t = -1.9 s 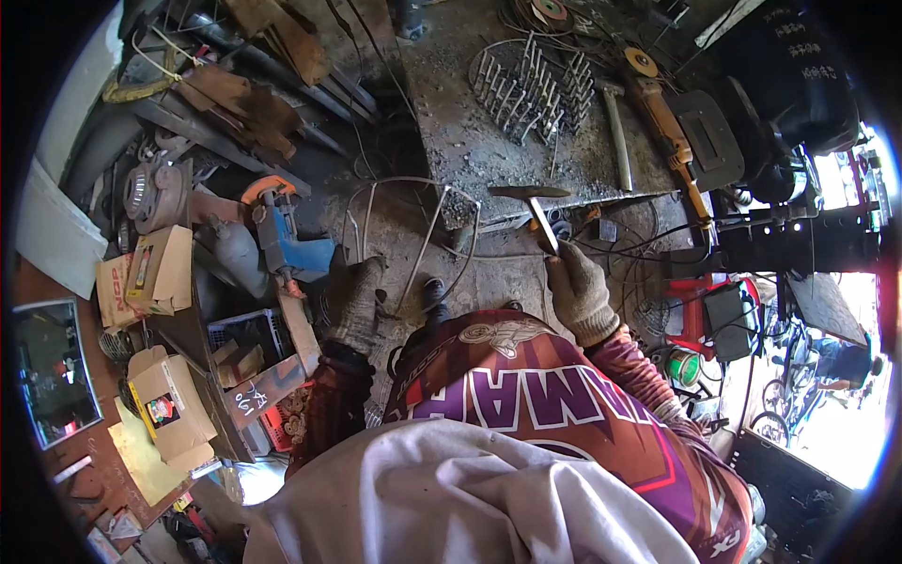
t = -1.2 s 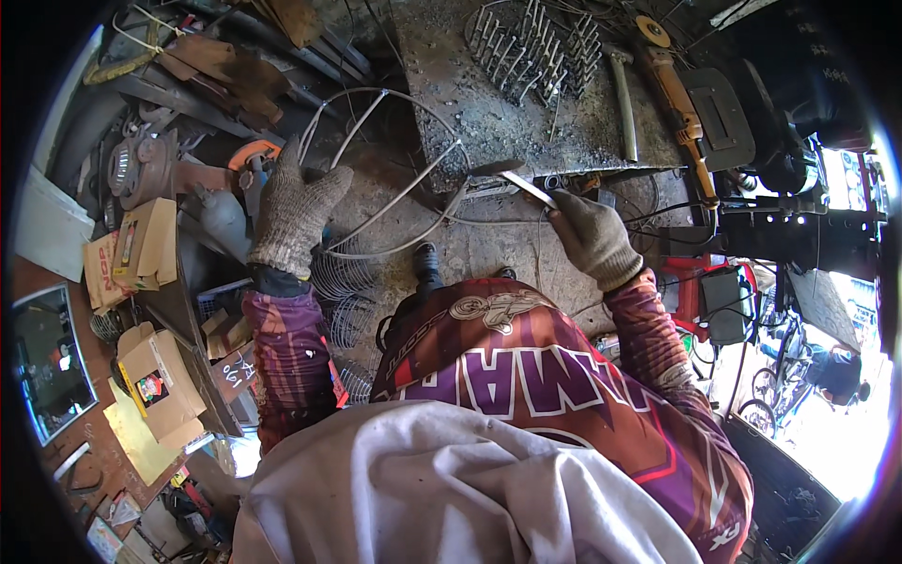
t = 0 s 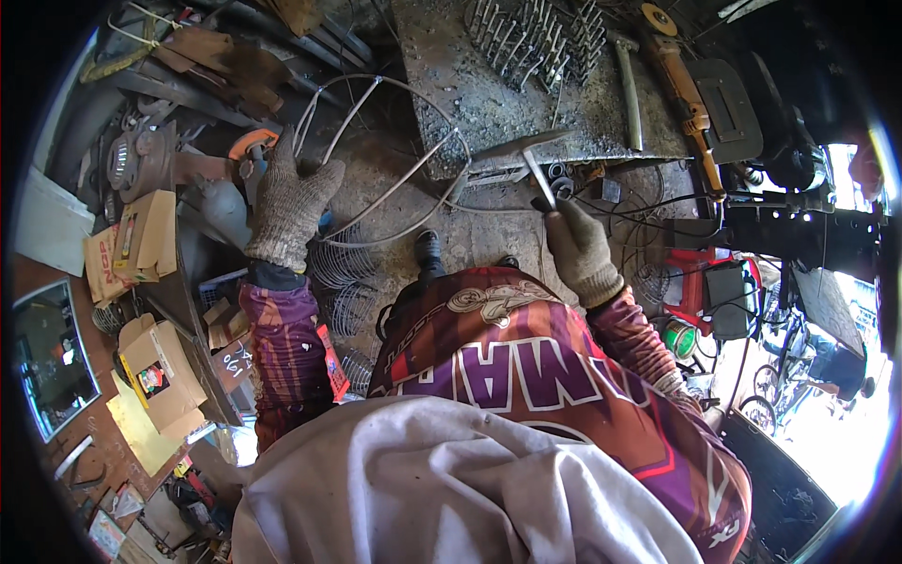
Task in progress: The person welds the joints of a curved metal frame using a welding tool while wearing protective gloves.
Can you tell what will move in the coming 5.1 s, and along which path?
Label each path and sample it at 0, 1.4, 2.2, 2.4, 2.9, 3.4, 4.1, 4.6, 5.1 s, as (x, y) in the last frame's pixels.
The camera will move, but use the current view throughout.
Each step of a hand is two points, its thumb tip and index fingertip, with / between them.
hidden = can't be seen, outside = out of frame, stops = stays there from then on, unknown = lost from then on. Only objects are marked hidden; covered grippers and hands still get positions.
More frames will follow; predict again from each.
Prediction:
curved metal wire frame: (382, 161) (295, 147) (353, 191) (359, 192) (385, 199) (398, 205) (416, 210) (402, 183) (405, 175)
metal chipping hammer: (536, 169) (580, 157) (590, 131) (594, 126) (630, 110) (639, 116) (585, 133) (526, 158) (511, 170)
left hand: (338, 167)/(295, 136) (314, 156)/(356, 110) (391, 201)/(437, 149) (399, 203)/(444, 157) (404, 214)/(476, 183) (432, 224)/(488, 193) (394, 214)/(419, 183) (362, 186)/(376, 146) (393, 155)/(410, 122)
right hand: (549, 217)/(541, 208) (568, 212)/(551, 198) (567, 191)/(550, 177) (571, 185)/(552, 171) (598, 188)/(572, 144) (593, 194)/(576, 160) (581, 184)/(568, 172) (555, 193)/(551, 178) (541, 198)/(540, 180)

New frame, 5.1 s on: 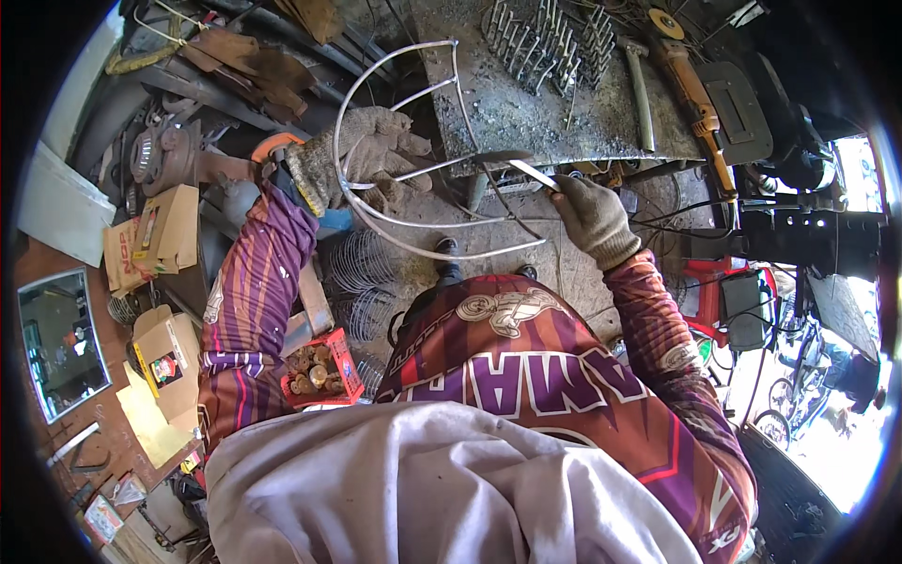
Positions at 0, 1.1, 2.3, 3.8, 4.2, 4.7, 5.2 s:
curved metal wire frame: (427, 168) (429, 164) (433, 170) (413, 149) (447, 149) (461, 142) (455, 128)
metal chipping hammer: (528, 169) (543, 181) (543, 172) (566, 170) (561, 172) (542, 169) (576, 149)
left hand: (416, 148)/(432, 119) (417, 143)/(435, 116) (414, 151)/(433, 124) (365, 145)/(383, 124) (406, 173)/(416, 134) (411, 153)/(425, 115) (414, 135)/(431, 97)
right hand: (558, 197)/(557, 179) (550, 206)/(552, 186) (550, 205)/(556, 185) (567, 217)/(565, 210) (566, 217)/(566, 204) (563, 216)/(568, 195) (593, 190)/(594, 169)

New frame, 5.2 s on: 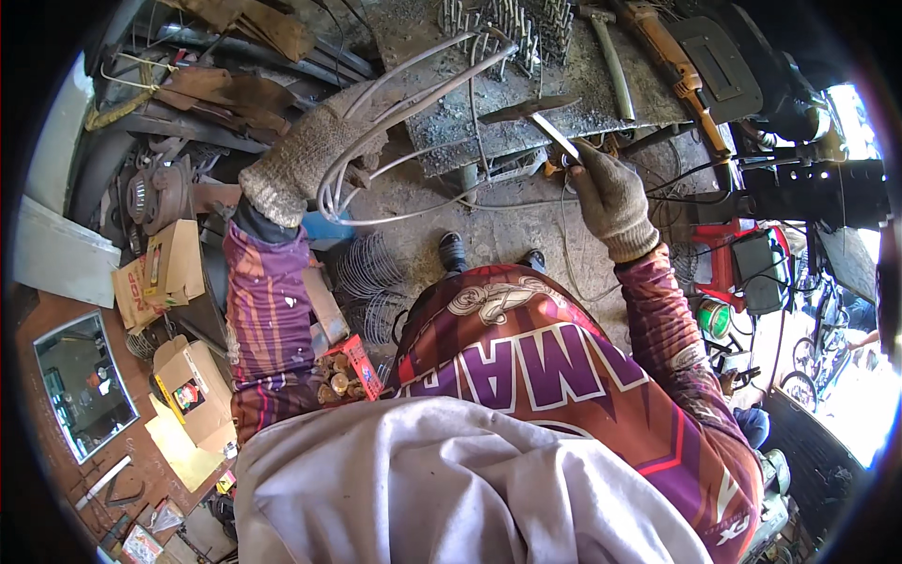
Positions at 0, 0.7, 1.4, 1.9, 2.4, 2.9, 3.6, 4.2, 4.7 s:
curved metal wire frame: (419, 130) (434, 148) (429, 118) (424, 122) (435, 130) (488, 138) (483, 131) (427, 128) (422, 129)
metal chipping hammer: (550, 130) (533, 154) (564, 143) (550, 129) (539, 148) (529, 138) (527, 148) (550, 150) (544, 148)
left hand: (377, 144)/(392, 104) (381, 145)/(414, 93) (362, 117)/(389, 72) (357, 126)/(380, 97) (379, 114)/(413, 68) (450, 113)/(440, 46) (444, 112)/(424, 49) (386, 120)/(400, 70) (377, 117)/(399, 70)
right hand: (573, 170)/(572, 148) (567, 181)/(564, 156) (575, 179)/(575, 160) (567, 165)/(567, 142) (565, 171)/(563, 147) (557, 181)/(560, 157) (554, 188)/(558, 166) (557, 186)/(559, 164) (561, 183)/(564, 160)

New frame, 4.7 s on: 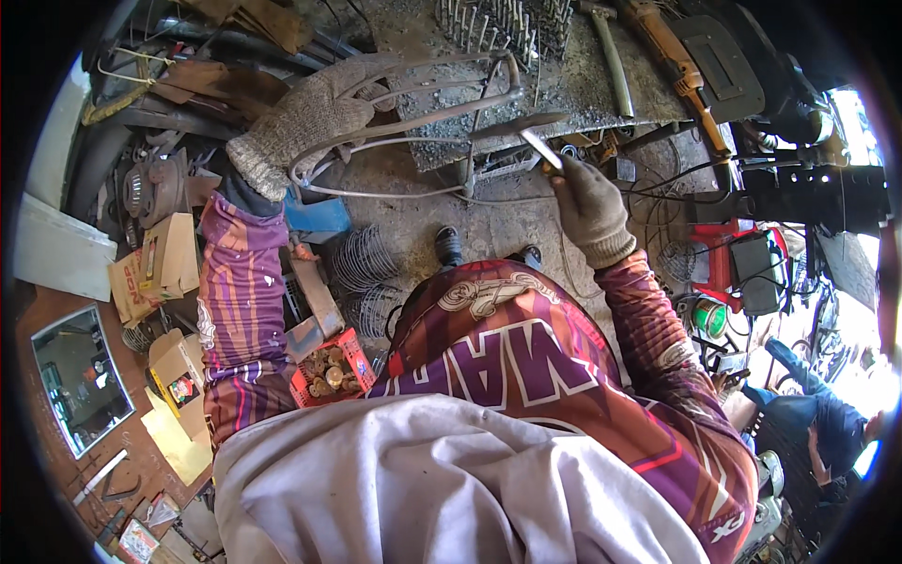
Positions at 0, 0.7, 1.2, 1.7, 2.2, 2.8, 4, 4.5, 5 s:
curved metal wire frame: (413, 124) (417, 102) (426, 106) (428, 92) (389, 108) (346, 157) (480, 151) (469, 112) (445, 123)
metal chipping hammer: (538, 144) (544, 143) (545, 127) (514, 127) (564, 129) (552, 136) stops
left hand: (367, 112)/(390, 65) (360, 95)/(385, 50) (367, 91)/(391, 53) (371, 82)/(397, 45) (356, 129)/(369, 76) (315, 202)/(345, 127) (425, 216)/(424, 130) (449, 198)/(464, 159) (432, 205)/(383, 122)
right hand: (556, 179)/(558, 156) (556, 183)/(558, 165) (548, 160)/(549, 137) (543, 157)/(542, 134) (566, 169)/(566, 158) (555, 176)/(552, 174) (553, 173)/(547, 173) stops

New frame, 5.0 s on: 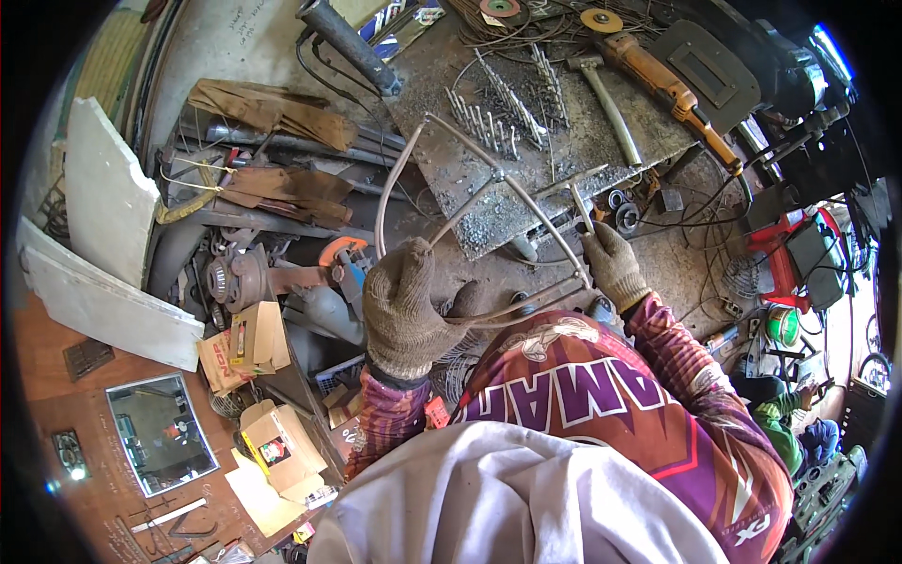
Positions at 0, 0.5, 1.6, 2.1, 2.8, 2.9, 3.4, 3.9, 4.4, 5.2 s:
curved metal wire frame: (472, 226) (376, 233) (367, 240) (383, 241) (422, 244) (424, 243) (438, 241) (434, 249) (495, 273) (529, 272)
metal chipping hammer: (578, 199) (576, 199) (581, 201) (583, 198) (591, 195) (591, 193) (589, 195) (591, 196) (598, 187) (532, 189)
left hand: (477, 290)/(422, 238) (366, 265)/(339, 223) (357, 277)/(390, 221) (366, 268)/(399, 224) (384, 271)/(417, 225) (391, 265)/(413, 225) (411, 268)/(427, 224) (405, 259)/(431, 235) (471, 298)/(504, 267) (482, 280)/(522, 282)
right hand: (584, 236)/(583, 238) (584, 235)/(583, 237) (586, 234)/(584, 238) (590, 232)/(588, 240) (596, 227)/(592, 235) (597, 227)/(592, 234) (595, 227)/(589, 233) (595, 227)/(589, 230) (606, 229)/(599, 224) (568, 205)/(553, 182)

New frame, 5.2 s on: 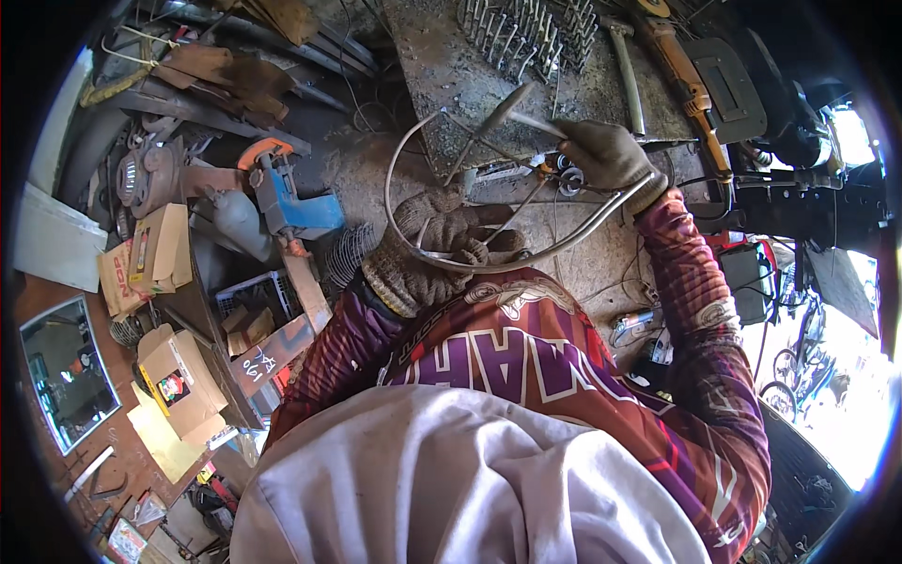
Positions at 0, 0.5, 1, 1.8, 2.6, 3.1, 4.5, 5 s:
curved metal wire frame: (510, 204) (507, 198) (505, 195) (491, 209) (493, 217) (486, 227) (427, 129) (453, 137)
metal chipping hammer: (527, 120) (519, 119) (514, 125) (571, 98) (549, 108) stops
left hand: (453, 202)/(498, 214) (446, 197)/(493, 206) (444, 195)/(490, 201) (424, 199)/(466, 192) (394, 211)/(455, 185) (391, 217)/(457, 188) (415, 186)/(338, 126) (440, 197)/(364, 125)
right hand: (563, 148)/(552, 120) (559, 143)/(548, 111) (557, 153)/(541, 120) (585, 141)/(588, 121) (563, 151)/(563, 135) stops

